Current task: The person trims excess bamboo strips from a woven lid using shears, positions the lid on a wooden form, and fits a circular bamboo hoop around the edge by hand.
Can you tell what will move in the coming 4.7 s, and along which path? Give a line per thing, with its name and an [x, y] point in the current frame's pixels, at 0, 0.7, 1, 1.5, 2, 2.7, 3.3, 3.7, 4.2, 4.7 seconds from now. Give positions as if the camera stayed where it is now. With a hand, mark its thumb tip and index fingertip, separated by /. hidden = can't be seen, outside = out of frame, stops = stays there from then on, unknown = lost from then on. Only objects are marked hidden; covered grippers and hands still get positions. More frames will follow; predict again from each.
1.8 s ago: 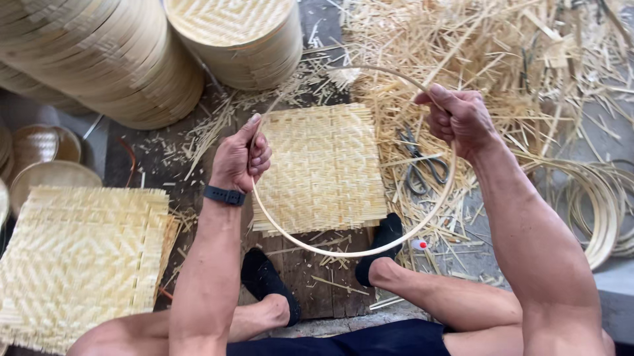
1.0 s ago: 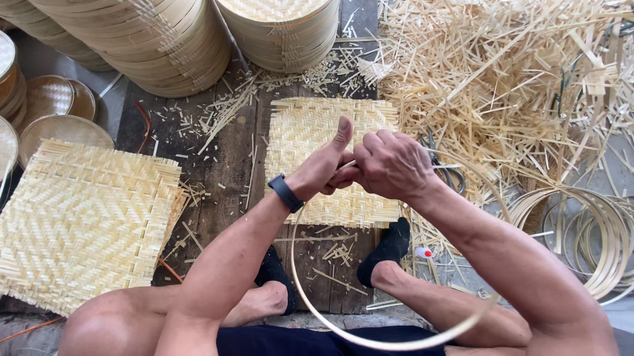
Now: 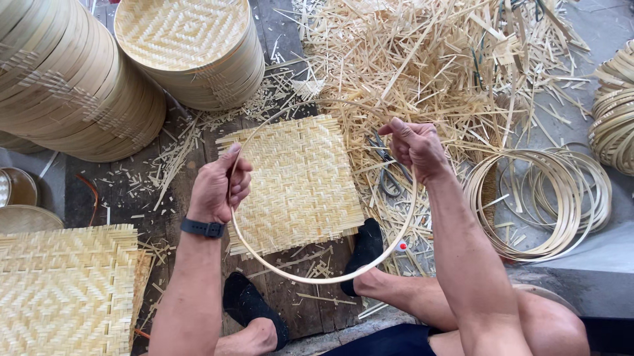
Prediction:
circular bamboo hoop: [323, 191] [310, 167] [294, 150] [305, 202] [284, 171] [289, 180] [289, 185] [292, 182] [291, 184] [292, 177]
left hand: [232, 148]/[243, 168] [209, 154]/[217, 172] [201, 159]/[211, 174] [216, 175]/[221, 194] [200, 187]/[216, 189] [235, 204]/[227, 202] [234, 208]/[229, 208] [238, 204]/[232, 204] [234, 208]/[229, 208] [275, 132]/[275, 134]
right hand: [397, 121]/[385, 134] [401, 127]/[397, 151] [388, 133]/[372, 144] [366, 138]/[366, 159] [356, 159]/[354, 159] [348, 174]/[351, 167] [346, 178]/[351, 173] [347, 176]/[351, 172] [345, 178]/[350, 169] [301, 226]/[282, 208]

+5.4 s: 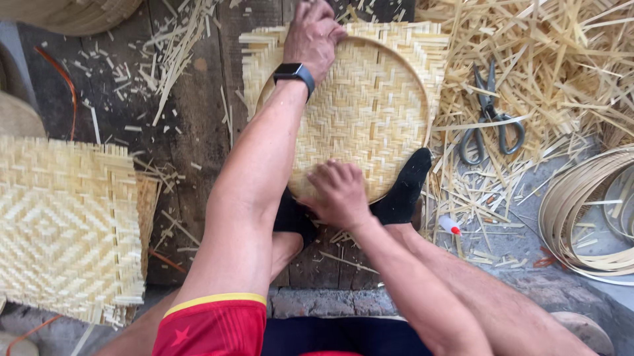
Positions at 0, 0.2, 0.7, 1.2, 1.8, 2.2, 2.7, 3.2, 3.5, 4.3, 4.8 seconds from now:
circular bamboo hoop: [344, 124] [344, 121] [340, 132] [336, 143] [335, 135] [334, 144] [328, 126] [320, 138] [330, 135] [335, 157] [341, 176]
woven bamboo mat: [344, 119] [342, 118] [340, 131] [336, 142] [334, 136] [334, 144] [328, 125] [320, 138] [330, 134] [335, 159] [341, 180]
round wooden form: hidden hidden hidden hidden hidden hidden hidden hidden hidden [333, 155] [339, 175]
left hand: [343, 31]/[342, 33] [342, 35]/[344, 31] [353, 32]/[334, 50] [337, 37]/[325, 56] [262, 70]/[265, 94] [269, 74]/[271, 103] [217, 113]/[210, 120] [234, 115]/[248, 134] [225, 113]/[244, 113] [317, 161]/[268, 139] [309, 177]/[289, 138]
right hand: [306, 188]/[314, 168] [351, 64]/[358, 47] [407, 47]/[410, 61] [427, 58]/[408, 75] [268, 61]/[314, 66] [328, 63]/[343, 41] [480, 196]/[484, 193] [407, 106]/[392, 130] [437, 108]/[404, 125] [355, 157]/[366, 106] [365, 177]/[370, 137]

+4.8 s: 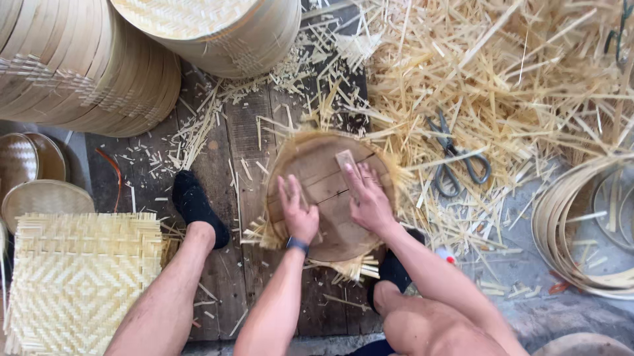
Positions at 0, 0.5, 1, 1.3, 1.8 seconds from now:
dark metal shears: [453, 155] [464, 167] [472, 220] [463, 187] [445, 197]
left hand: [309, 204]/[286, 172] [318, 194]/[311, 160] [362, 212]/[349, 170] [362, 216]/[349, 175] [360, 221]/[355, 178]
right hand: [353, 197]/[348, 162] [460, 191]/[482, 178] [469, 233]/[477, 228] [453, 191]/[460, 194] [434, 199]/[454, 203]

